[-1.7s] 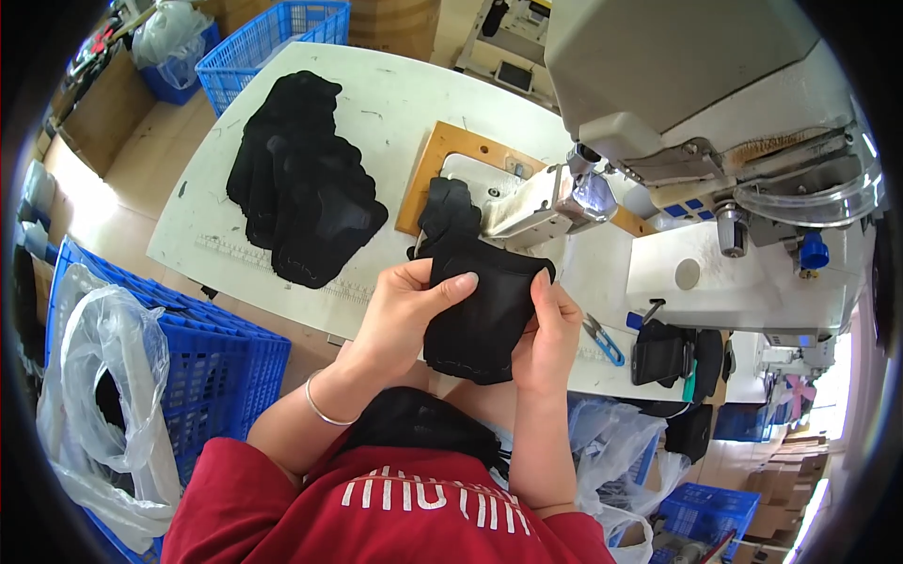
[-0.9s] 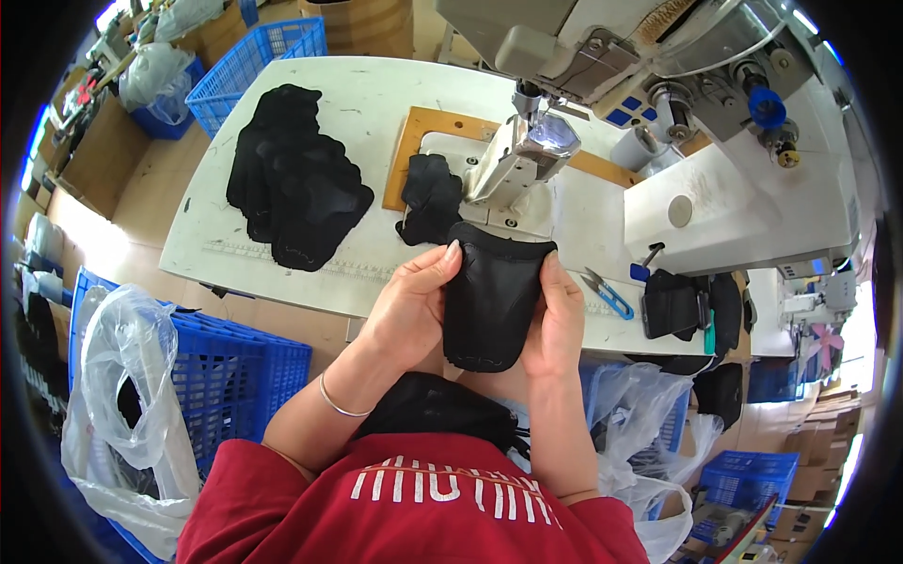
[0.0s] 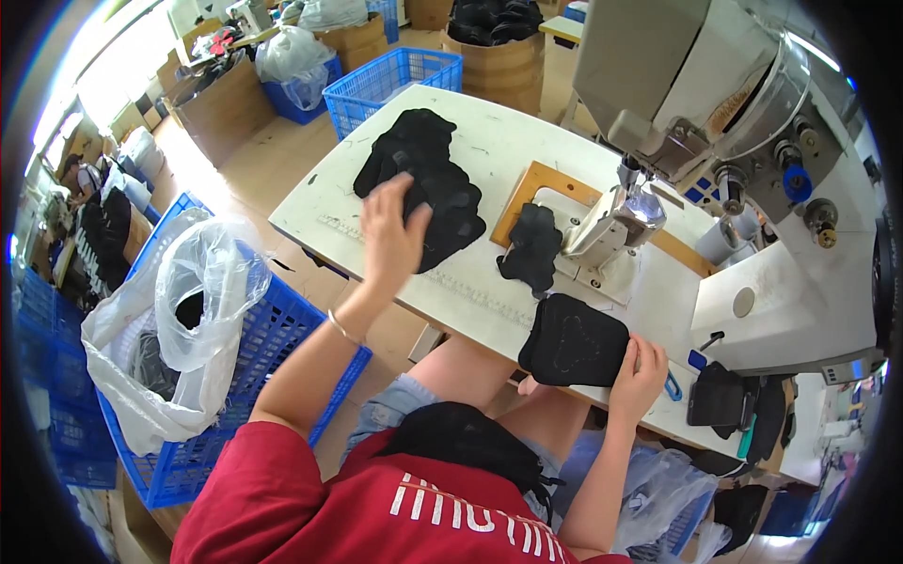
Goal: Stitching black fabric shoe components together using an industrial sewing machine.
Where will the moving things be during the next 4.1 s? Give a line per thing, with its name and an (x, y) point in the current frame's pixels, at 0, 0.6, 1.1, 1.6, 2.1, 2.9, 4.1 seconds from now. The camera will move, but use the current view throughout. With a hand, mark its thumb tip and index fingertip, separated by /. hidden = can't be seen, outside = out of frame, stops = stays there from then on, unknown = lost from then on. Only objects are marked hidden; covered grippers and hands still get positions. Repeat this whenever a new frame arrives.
black fabric shoe tongue panel: (574, 343) (583, 334) (584, 322) (597, 300) (598, 288) stops
small black shoe patch: hidden (532, 258) (524, 258) (563, 309) (564, 307) (569, 307) (568, 300)
left hand: (426, 211)/(415, 186) (525, 265)/(511, 239) (512, 254)/(507, 251) (548, 300)/(544, 305) (553, 292)/(547, 294) (559, 294)/(553, 295) (579, 310)/(580, 309)
right hand: (633, 344)/(637, 337) (627, 348)/(645, 331) (660, 346)/(664, 341) (644, 331)/(643, 329) (594, 325)/(590, 321) (592, 324)/(595, 315) (600, 322)/(610, 308)

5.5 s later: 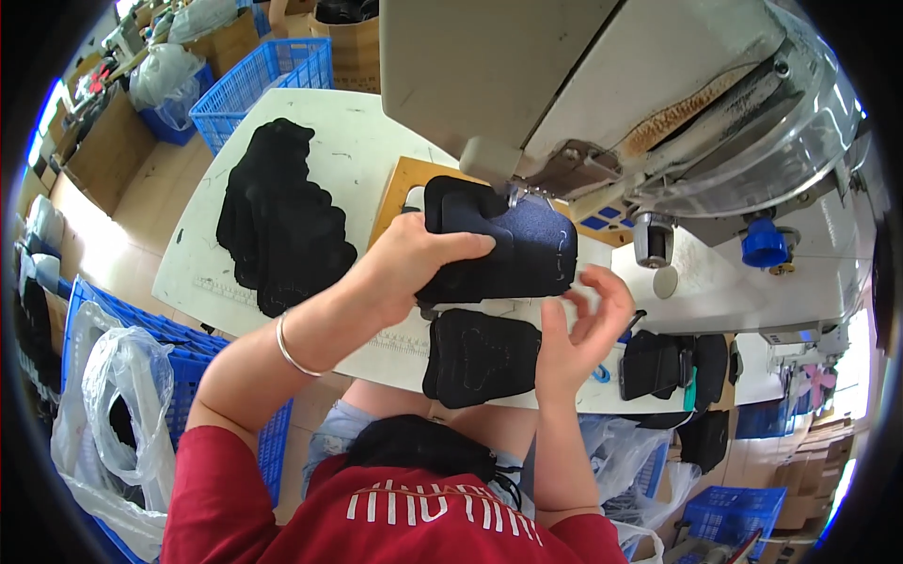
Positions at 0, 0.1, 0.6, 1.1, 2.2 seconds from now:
black fabric shoe tongue panel: (501, 247) (499, 234) (496, 229) stops
left hand: (487, 242)/(488, 233) (485, 224)/(473, 221) (485, 205)/(486, 204) (488, 206)/(488, 206) (480, 201)/(488, 199)
right hand: (543, 295)/(587, 271) (529, 288)/(577, 256) (519, 265)/(528, 233) (526, 263)/(528, 235) (549, 256)/(603, 231)

